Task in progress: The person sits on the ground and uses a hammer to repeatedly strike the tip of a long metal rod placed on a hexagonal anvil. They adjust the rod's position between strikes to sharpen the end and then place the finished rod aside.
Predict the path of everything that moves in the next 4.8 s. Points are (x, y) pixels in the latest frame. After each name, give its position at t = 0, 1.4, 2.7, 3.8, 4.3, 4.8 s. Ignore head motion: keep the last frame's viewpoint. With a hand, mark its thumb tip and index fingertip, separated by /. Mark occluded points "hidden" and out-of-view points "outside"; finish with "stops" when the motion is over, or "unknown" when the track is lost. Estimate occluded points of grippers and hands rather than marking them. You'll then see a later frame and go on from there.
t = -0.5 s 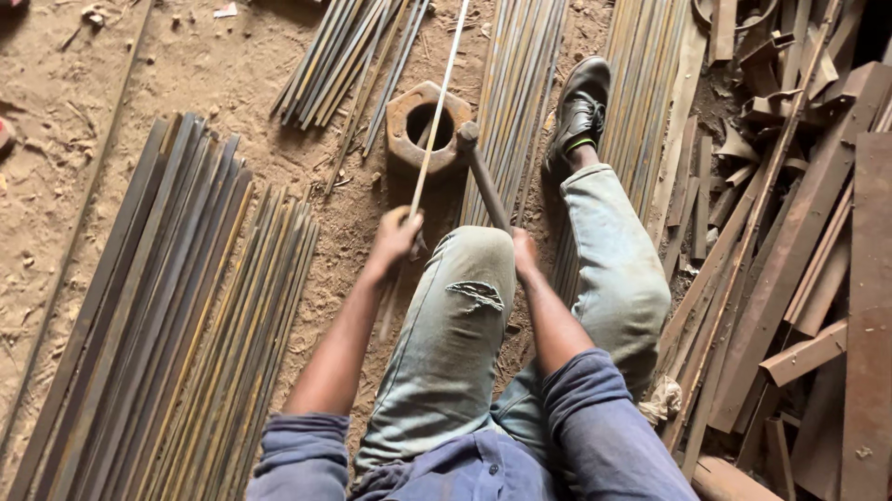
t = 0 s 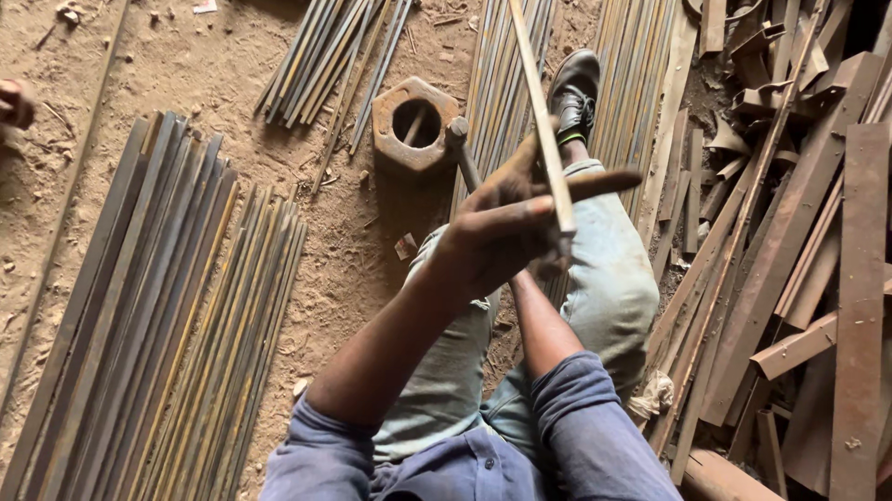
long thin metal rod: (538, 104) (416, 142) (407, 186) (567, 82) (579, 75) (581, 73)
hammer with dark handle: (467, 164) (483, 148) (467, 153) (464, 158) (465, 163) (466, 166)
left hand: (541, 201)/(558, 121) (399, 240)/(402, 250) (341, 396)/(346, 401) (566, 167)/(618, 139) (572, 134)/(620, 155) (573, 112)/(625, 153)

